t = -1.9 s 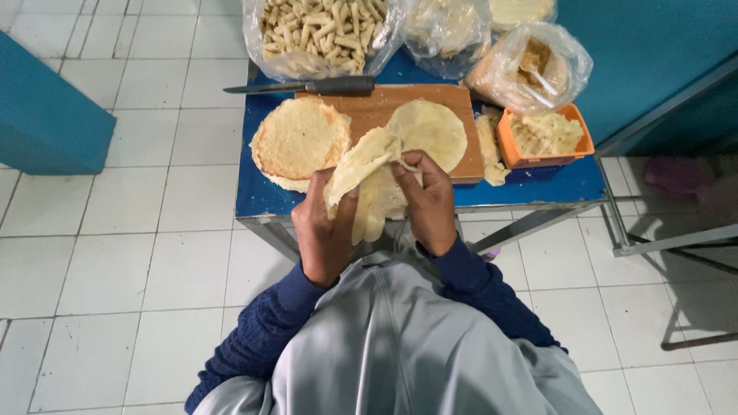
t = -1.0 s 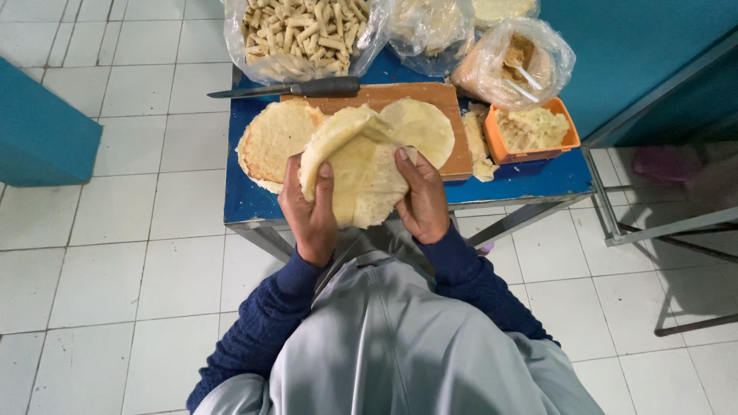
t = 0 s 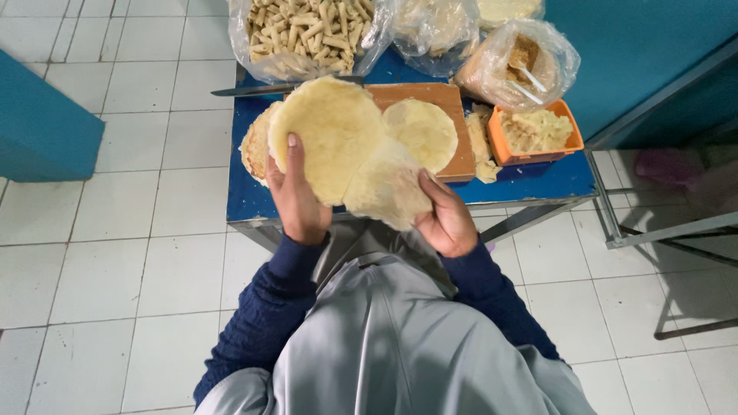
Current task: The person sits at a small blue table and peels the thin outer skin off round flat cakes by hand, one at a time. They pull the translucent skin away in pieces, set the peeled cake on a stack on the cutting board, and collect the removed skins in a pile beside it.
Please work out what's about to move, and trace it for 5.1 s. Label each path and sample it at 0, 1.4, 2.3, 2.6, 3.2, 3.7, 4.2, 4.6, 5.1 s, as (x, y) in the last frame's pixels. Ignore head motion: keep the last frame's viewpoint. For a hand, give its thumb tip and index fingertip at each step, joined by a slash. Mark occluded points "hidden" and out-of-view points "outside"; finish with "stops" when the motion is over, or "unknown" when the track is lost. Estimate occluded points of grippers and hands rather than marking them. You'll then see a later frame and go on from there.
stack of pale yellow round wrappers: (327, 138) (365, 129) (384, 143) (382, 143) (393, 147) (390, 144) (398, 155) (397, 152) (388, 161)
thin translucent round skin: (387, 187) (425, 120) stops
thin translucent round skin: hidden hidden hidden hidden hidden (393, 155) (422, 150) (421, 145) (418, 166)
left hand: (293, 139)/(290, 115) (324, 139)/(361, 115) (380, 186)/(374, 129) (382, 185)/(374, 128) (391, 189)/(379, 126) (395, 170)/(376, 121) (387, 172)/(386, 131) (386, 157)/(391, 134) (370, 166)/(375, 145)
right hand: (426, 177)/(406, 168) (371, 189)/(377, 163) (403, 174)/(398, 177) (398, 183)/(398, 176) (410, 172)/(408, 178) (407, 167)/(411, 157) (440, 159)/(434, 147) (429, 149)/(419, 137) (438, 137)/(431, 131)

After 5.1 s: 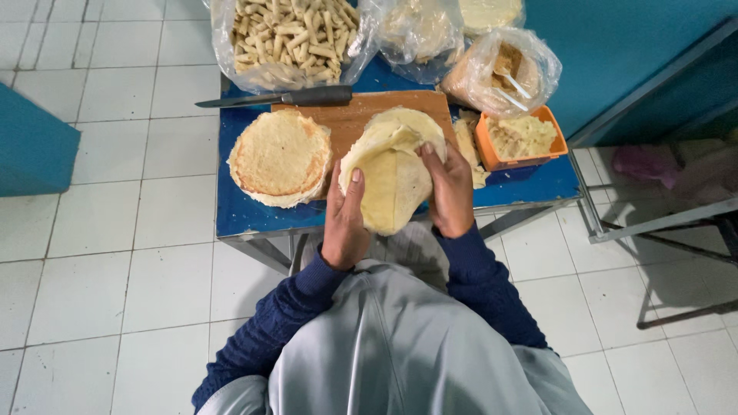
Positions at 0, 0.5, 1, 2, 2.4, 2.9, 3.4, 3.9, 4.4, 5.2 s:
stack of pale yellow round wrappers: (377, 169) (378, 180) (359, 167) (296, 144) (280, 139) (333, 133) (363, 135) (366, 138) (374, 149) (378, 149)
thin translucent round skin: (408, 179) (411, 188) (409, 179) (471, 91) (407, 144) stops
left hand: (360, 175)/(364, 154) (372, 183)/(372, 160) (344, 171)/(343, 146) (248, 151)/(265, 122) (229, 162)/(253, 127) (274, 155)/(307, 120) (330, 158)/(358, 129) (367, 172)/(363, 134) (374, 182)/(370, 144) (371, 172)/(369, 144)
right hand: (424, 146)/(417, 140) (406, 150)/(415, 150) (423, 170)/(413, 160) (471, 111)/(466, 114) (411, 174)/(393, 145) (408, 164)/(406, 128) (380, 171)/(383, 169) (385, 172)/(383, 171) (385, 177)/(383, 180) (385, 174)/(386, 162)

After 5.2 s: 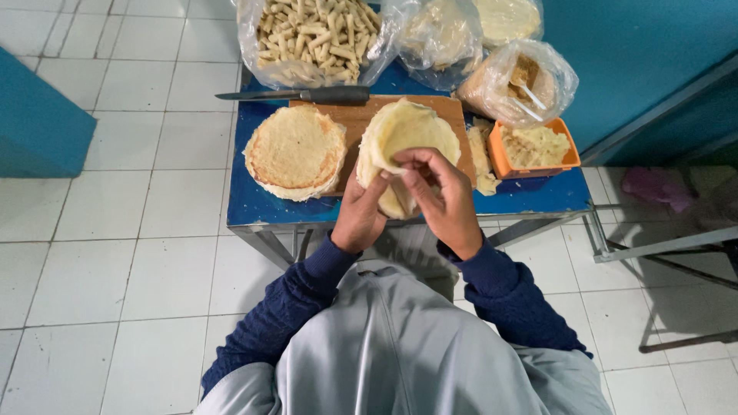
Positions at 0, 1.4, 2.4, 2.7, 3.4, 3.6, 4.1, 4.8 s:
stack of pale yellow round wrappers: (394, 150) (377, 167) (289, 144) (296, 142) (393, 133) (392, 138) (395, 148) (406, 157)
thin translucent round skin: (401, 165) (431, 162) (418, 128) (419, 144) (439, 126) stops
left hand: (386, 173)/(385, 145) (370, 181)/(359, 149) (236, 153)/(261, 121) (227, 155)/(264, 119) (359, 155)/(395, 131) (361, 160)/(391, 136) (396, 172)/(387, 137) (395, 177)/(395, 146)
right hand: (401, 175)/(403, 163) (454, 143)/(442, 130) (428, 168)/(414, 139) (424, 183)/(408, 155) (384, 175)/(402, 153) (400, 163)/(400, 157) (411, 160)/(403, 154) (410, 165)/(408, 166)

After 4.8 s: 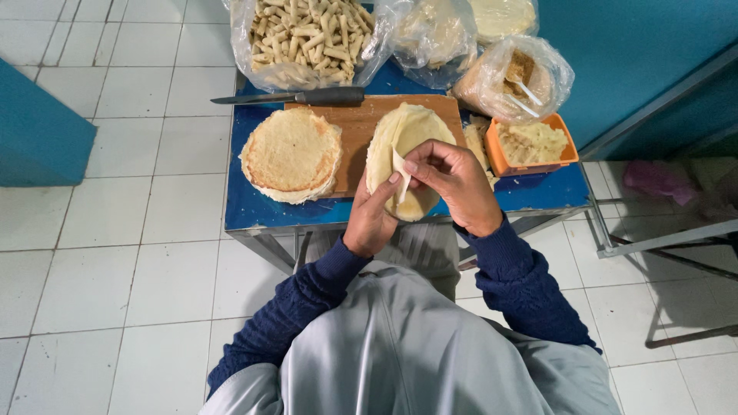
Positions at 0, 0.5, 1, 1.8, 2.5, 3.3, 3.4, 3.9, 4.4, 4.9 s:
stack of pale yellow round wrappers: (404, 157) (402, 159) (407, 166) (404, 161) (410, 161) (414, 160) (414, 160) (411, 160) (412, 164) (403, 173)
thin translucent round skin: hidden hidden hidden hidden hidden hidden hidden (411, 172) (413, 185) (431, 176)
left hand: (393, 177)/(392, 147) (390, 177)/(394, 150) (385, 181)/(398, 157) (376, 156)/(397, 139) (383, 155)/(400, 132) (415, 207)/(382, 115) (411, 209)/(384, 118) (416, 183)/(399, 128) (403, 183)/(397, 138) (393, 184)/(391, 141)
right hand: (408, 165)/(406, 167) (411, 170)/(404, 173) (404, 176)/(400, 182) (409, 202)/(410, 189) (419, 201)/(421, 195) (422, 199)/(422, 196) (425, 196)/(424, 194) (433, 172)/(429, 163) (398, 201)/(414, 169) (451, 170)/(445, 160)

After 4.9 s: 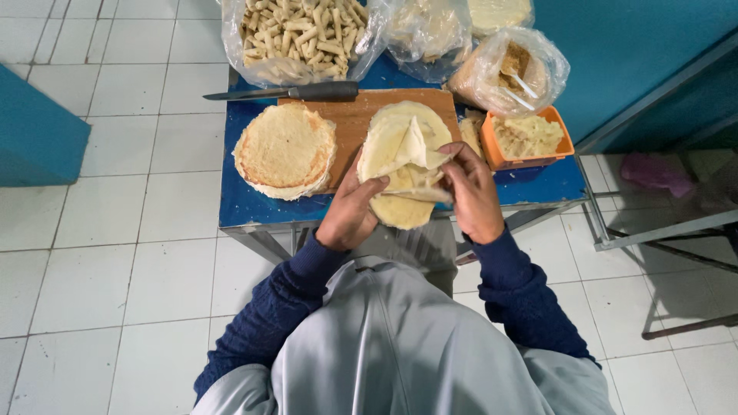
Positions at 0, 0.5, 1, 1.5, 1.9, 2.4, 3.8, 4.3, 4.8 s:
stack of pale yellow round wrappers: (397, 168) (395, 177) (379, 176) (336, 160) (291, 142) (323, 132) (368, 162) (333, 153) (300, 148)
thin translucent round skin: (424, 171) (418, 175) (426, 177) (471, 177) (410, 131) (413, 140) stops
thin translucent round skin: hidden hidden hidden hidden hidden hidden (409, 162) (455, 162) (475, 155)
left hand: (386, 180)/(384, 136) (389, 174)/(392, 149) (357, 162)/(367, 144) (294, 159)/(305, 134) (232, 151)/(257, 118) (287, 163)/(295, 124) (377, 164)/(374, 133) (311, 153)/(310, 126) (292, 141)/(257, 114)
right hand: (445, 164)/(438, 154) (427, 164)/(421, 149) (452, 161)/(440, 152) (510, 178)/(493, 161) (417, 146)/(410, 128) (399, 172)/(392, 141) (427, 143)/(419, 141) (501, 141)/(486, 135) (518, 141)/(504, 125)

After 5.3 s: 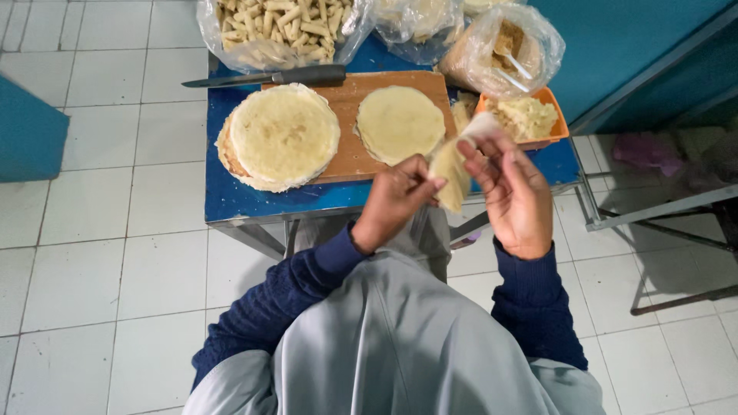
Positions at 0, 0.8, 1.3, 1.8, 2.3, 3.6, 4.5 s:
thin translucent round skin: (457, 164) (419, 194) (422, 208) (422, 210) (421, 204) (426, 217) (419, 208)
left hand: (444, 179)/(435, 179) (426, 202)/(429, 206) (433, 220)/(423, 217) (432, 230)/(424, 226) (420, 231)/(418, 229) (401, 210)/(394, 212) (408, 184)/(406, 184)
right hand: (511, 160)/(492, 141) (438, 213)/(442, 205) (444, 209)/(436, 212) (439, 221)/(437, 225) (433, 229)/(430, 230) (456, 208)/(448, 206) (446, 209)/(434, 189)

